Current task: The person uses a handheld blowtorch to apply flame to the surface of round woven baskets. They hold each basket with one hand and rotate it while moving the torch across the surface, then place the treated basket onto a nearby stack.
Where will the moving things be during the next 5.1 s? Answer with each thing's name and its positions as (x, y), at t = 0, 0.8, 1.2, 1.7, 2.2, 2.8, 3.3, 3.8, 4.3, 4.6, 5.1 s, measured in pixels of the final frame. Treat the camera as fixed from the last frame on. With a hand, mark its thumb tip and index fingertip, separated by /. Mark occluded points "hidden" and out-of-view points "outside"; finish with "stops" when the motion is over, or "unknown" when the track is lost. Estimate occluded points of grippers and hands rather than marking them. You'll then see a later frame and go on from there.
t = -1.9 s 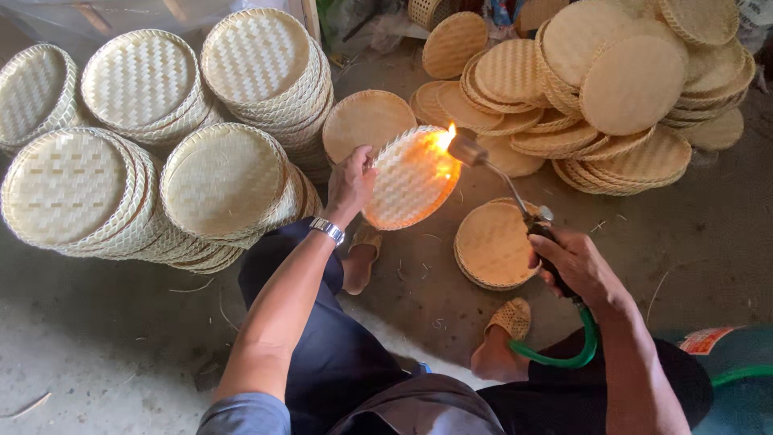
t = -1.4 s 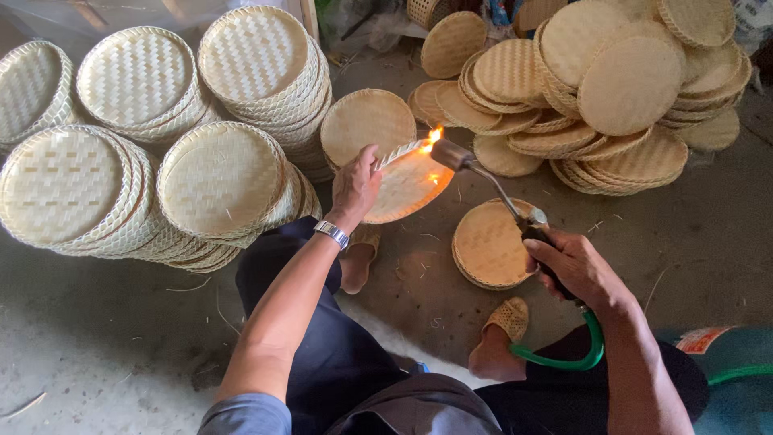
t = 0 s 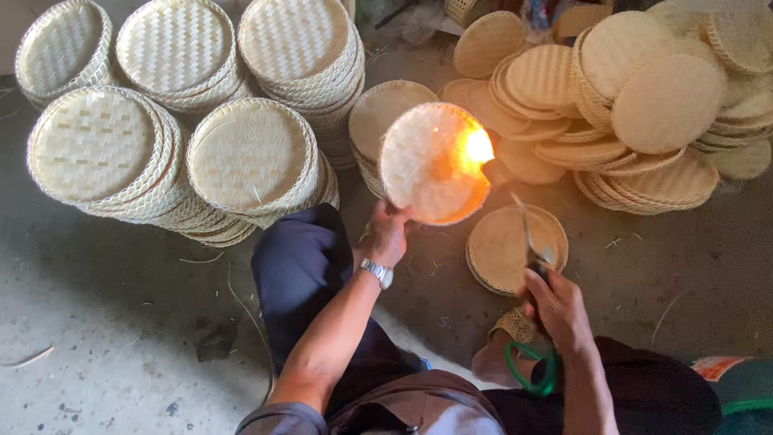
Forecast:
round woven bamboo basket: (436, 163) (494, 202) (493, 254) (475, 244) (451, 167) (420, 134) (427, 141) (429, 154) (432, 160) (431, 161) (431, 147)
gas blowtorch with green hose: (533, 254) (584, 225) (589, 230) (596, 233) (510, 263) (524, 267) (547, 245) (551, 252) (566, 233) (558, 246) (548, 261)
left hand: (411, 206)/(404, 196) (466, 262)/(459, 243) (445, 215)/(437, 191) (429, 205)/(426, 207) (403, 186)/(402, 178) (378, 170)/(375, 167) (379, 173)/(378, 167) (380, 174)/(381, 165) (378, 168)/(381, 162) (379, 166)/(382, 159) (378, 158)/(381, 154)
right hand: (529, 273)/(522, 291) (550, 237)/(558, 246) (566, 257)/(572, 253) (578, 249)/(574, 267) (514, 282)/(517, 300) (525, 284)/(527, 305) (542, 269)/(547, 291) (549, 267)/(555, 292) (564, 256)/(562, 282) (557, 265)/(554, 290) (549, 276)/(549, 303)

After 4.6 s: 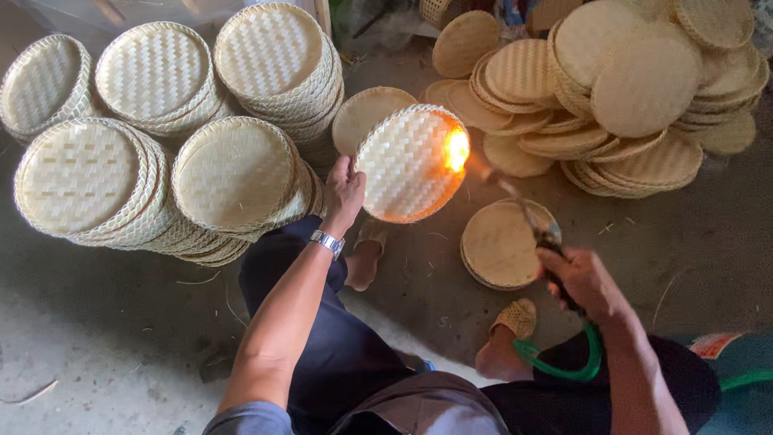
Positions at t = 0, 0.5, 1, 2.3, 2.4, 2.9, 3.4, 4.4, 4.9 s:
round woven bamboo basket: (411, 163) (409, 149) (422, 169) (431, 195) (438, 189) (431, 181) (420, 178) (412, 154) (416, 150)
gas blowtorch with green hose: (541, 234) (533, 251) (540, 209) (581, 253) (586, 257) (546, 250) (541, 257) (551, 257) (557, 228)
left hand: (360, 173)/(362, 166) (358, 166)/(360, 162) (375, 177)/(377, 172) (417, 201)/(419, 192) (421, 195)/(415, 188) (414, 177)/(407, 168) (378, 167)/(382, 167) (347, 153)/(358, 145) (344, 155)/(356, 146)
right hand: (542, 253)/(542, 278) (535, 265)/(539, 292) (540, 226)/(542, 253) (580, 272)/(574, 292) (582, 275)/(576, 296) (541, 273)/(541, 297) (550, 277)/(546, 300) (554, 274)/(550, 298) (559, 254)/(556, 277)

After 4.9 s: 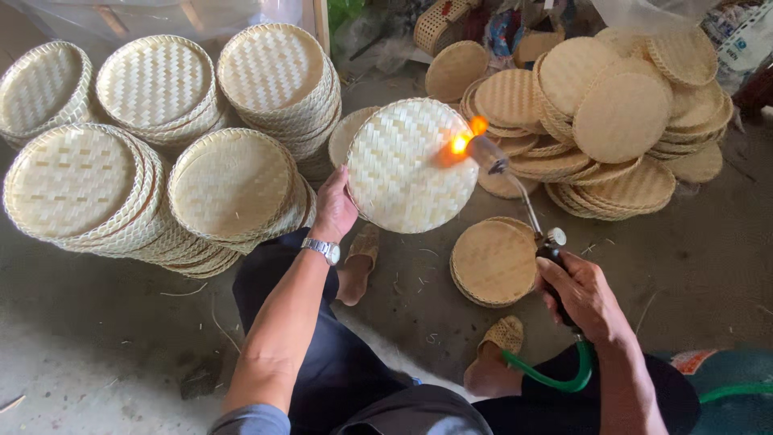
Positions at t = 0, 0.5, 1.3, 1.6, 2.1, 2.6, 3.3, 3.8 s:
round woven bamboo basket: (412, 166) (392, 140) (430, 176) (418, 166) (393, 151) (391, 154) (411, 153) (377, 121)
gas blowtorch with green hose: (543, 242) (532, 277) (523, 243) (514, 248) (524, 272) (516, 267) (522, 252) (568, 226)
left hand: (342, 167)/(354, 159) (325, 162)/(339, 153) (383, 178)/(391, 173) (389, 179)/(398, 170) (360, 159)/(363, 151) (378, 167)/(380, 155) (399, 178)/(402, 167) (385, 173)/(392, 172)
right hand: (545, 265)/(542, 288) (534, 299)/(536, 322) (529, 262)/(533, 287) (520, 270)/(527, 295) (526, 288)/(534, 315) (520, 288)/(524, 314) (533, 270)/(532, 290) (568, 242)/(565, 266)

